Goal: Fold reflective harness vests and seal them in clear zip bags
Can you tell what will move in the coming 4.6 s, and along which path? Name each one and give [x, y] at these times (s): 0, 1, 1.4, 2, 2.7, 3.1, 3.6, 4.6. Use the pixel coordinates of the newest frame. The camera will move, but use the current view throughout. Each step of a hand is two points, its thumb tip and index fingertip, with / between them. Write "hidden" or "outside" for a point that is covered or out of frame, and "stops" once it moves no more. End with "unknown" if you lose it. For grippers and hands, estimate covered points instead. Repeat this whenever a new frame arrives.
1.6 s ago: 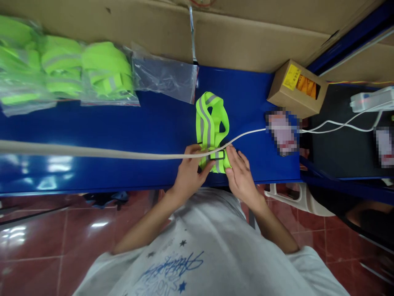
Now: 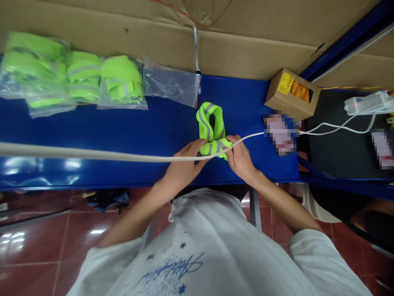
neon yellow reflective harness vest: [214, 134] [214, 139] [213, 140] [213, 138] [205, 136] [210, 137] [220, 133] [227, 130]
clear plastic zip bag: [172, 85] [172, 85] [172, 85] [172, 85] [172, 85] [172, 85] [172, 85] [200, 101]
left hand: [209, 155]/[207, 143] [207, 149]/[209, 140] [213, 163]/[212, 140] [209, 156]/[207, 142] [214, 146]/[204, 133] [216, 147]/[209, 117] [228, 137]/[221, 108] [214, 125]/[213, 126]
right hand: [224, 148]/[221, 140] [227, 160]/[220, 150] [227, 158]/[216, 150] [217, 156]/[211, 147] [210, 143]/[209, 126] [209, 155]/[207, 125] [215, 140]/[213, 121] [225, 136]/[222, 118]

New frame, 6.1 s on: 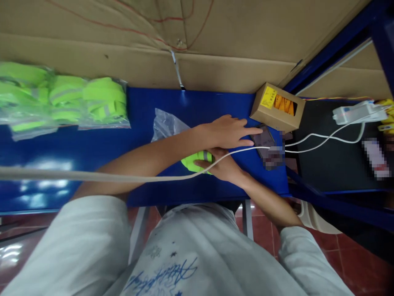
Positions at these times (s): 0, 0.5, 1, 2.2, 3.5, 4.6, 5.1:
neon yellow reflective harness vest: [198, 161] [198, 160] [206, 151] [212, 143] [212, 173] [229, 165] [214, 172]
clear plastic zip bag: [169, 128] [169, 128] [185, 126] [177, 145] [180, 161] [181, 143] [185, 144]
left hand: [250, 144]/[260, 133] [244, 128]/[251, 117] [190, 152]/[187, 149] [205, 162]/[201, 151] [190, 150]/[198, 122] [192, 162]/[194, 136] [198, 171]/[206, 134]
right hand: [196, 162]/[193, 150] [195, 163]/[192, 150] [203, 154]/[202, 138] [209, 143]/[211, 129] [214, 181]/[199, 166] [226, 172]/[213, 155] [213, 180]/[199, 165]

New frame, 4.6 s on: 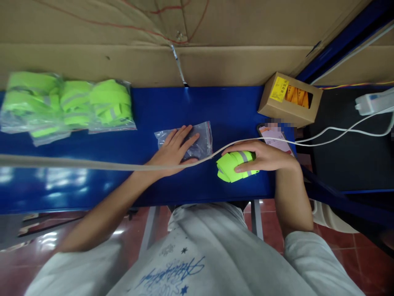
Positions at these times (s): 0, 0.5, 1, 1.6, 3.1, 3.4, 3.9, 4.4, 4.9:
neon yellow reflective harness vest: [236, 165] [221, 172] [230, 146] [228, 151] [222, 148] [215, 142] [214, 148] [206, 150] [205, 155]
clear plastic zip bag: [186, 142] [190, 143] [187, 144] [187, 147] [188, 146] [183, 144] [184, 147] [182, 149] [186, 153]
left hand: [198, 161]/[199, 135] [205, 170]/[211, 132] [207, 169]/[209, 131] [214, 165]/[210, 128] [224, 159]/[218, 130] [220, 151]/[210, 122] [222, 156]/[215, 126] [208, 152]/[205, 140] [211, 156]/[201, 148]
right hand: [233, 172]/[219, 154] [219, 180]/[205, 165] [224, 142]/[224, 131] [221, 145]/[222, 141] [216, 152]/[222, 130] [217, 144]/[218, 129] [214, 144]/[209, 136] [209, 149]/[209, 139] [213, 152]/[206, 150]

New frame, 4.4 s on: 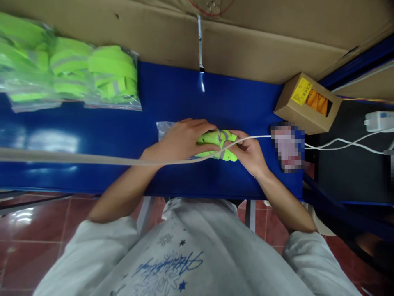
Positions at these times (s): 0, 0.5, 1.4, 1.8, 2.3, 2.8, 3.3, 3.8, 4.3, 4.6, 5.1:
neon yellow reflective harness vest: [218, 145] [216, 149] [210, 150] [208, 156] [204, 153] [199, 162] [202, 153] [201, 158] [206, 152] [203, 159] [193, 160]
clear plastic zip bag: [192, 141] [195, 145] [199, 150] [201, 158] [203, 153] [202, 159] [203, 148] [204, 152] [206, 146] [206, 155] [196, 155]
left hand: [220, 147]/[216, 134] [223, 152]/[211, 142] [226, 139]/[216, 142] [227, 142]/[217, 148] [224, 132]/[221, 140] [226, 139]/[220, 144] [219, 125]/[212, 130] [221, 128]/[214, 133] [213, 123]/[206, 122] [218, 130]/[213, 134] [215, 129]/[209, 137]
right hand: [223, 144]/[222, 134] [226, 148]/[219, 145] [226, 145]/[224, 134] [222, 154]/[218, 140] [230, 154]/[225, 142] [221, 156]/[213, 154] [225, 151]/[225, 137] [225, 154]/[220, 149] [231, 137]/[234, 140] [235, 161]/[232, 162] [224, 160]/[224, 158]

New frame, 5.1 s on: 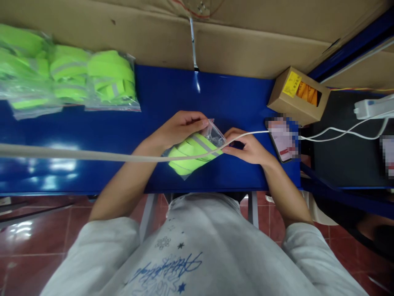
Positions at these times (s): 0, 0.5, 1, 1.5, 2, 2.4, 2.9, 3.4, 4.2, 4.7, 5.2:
neon yellow reflective harness vest: [193, 155] [196, 142] [200, 122] [201, 124] [200, 108] [202, 110] [191, 131] [202, 110] [202, 113] [201, 111] [200, 110]
clear plastic zip bag: [196, 150] [198, 136] [199, 114] [200, 117] [199, 102] [202, 106] [190, 129] [202, 103] [202, 103] stops
left hand: [212, 123]/[207, 132] [203, 108]/[200, 110] [188, 74]/[179, 82] [180, 83]/[175, 92] [178, 81]/[173, 87] [183, 91]/[192, 82] [127, 71]/[175, 96] [180, 93]/[204, 97] [198, 111]/[197, 90] [177, 83]/[177, 88] [194, 102]/[193, 82]
right hand: [223, 152]/[223, 151] [226, 132]/[228, 135] [214, 105]/[228, 98] [216, 110]/[232, 108] [226, 97]/[227, 99] [221, 120]/[220, 120] [208, 144]/[209, 141] [220, 98]/[222, 100] [226, 99]/[228, 97] [219, 94]/[231, 95] [222, 98]/[229, 97]

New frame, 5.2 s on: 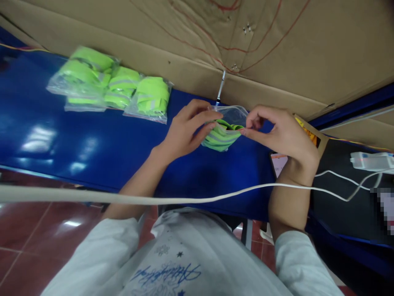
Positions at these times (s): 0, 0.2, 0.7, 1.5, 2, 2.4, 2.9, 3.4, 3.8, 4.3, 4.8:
clear plastic zip bag: [222, 129] [222, 131] [219, 134] [217, 134] [217, 131] [217, 131] [217, 133] [217, 135] stops
left hand: [217, 129]/[220, 115] [218, 134]/[219, 125] [220, 130]/[216, 127] [215, 130]/[217, 106] [209, 115]/[204, 113] [208, 113]/[204, 111] [213, 120]/[212, 111] [213, 121]/[211, 118] stops
right hand: [240, 131]/[245, 130] [239, 136]/[237, 133] [239, 132]/[236, 133] [232, 130]/[225, 122] [242, 119]/[243, 115] [241, 121]/[245, 124] [235, 125]/[242, 125] [238, 126]/[239, 125] [237, 127]/[242, 127] [234, 126]/[236, 127] [228, 124]/[230, 127]

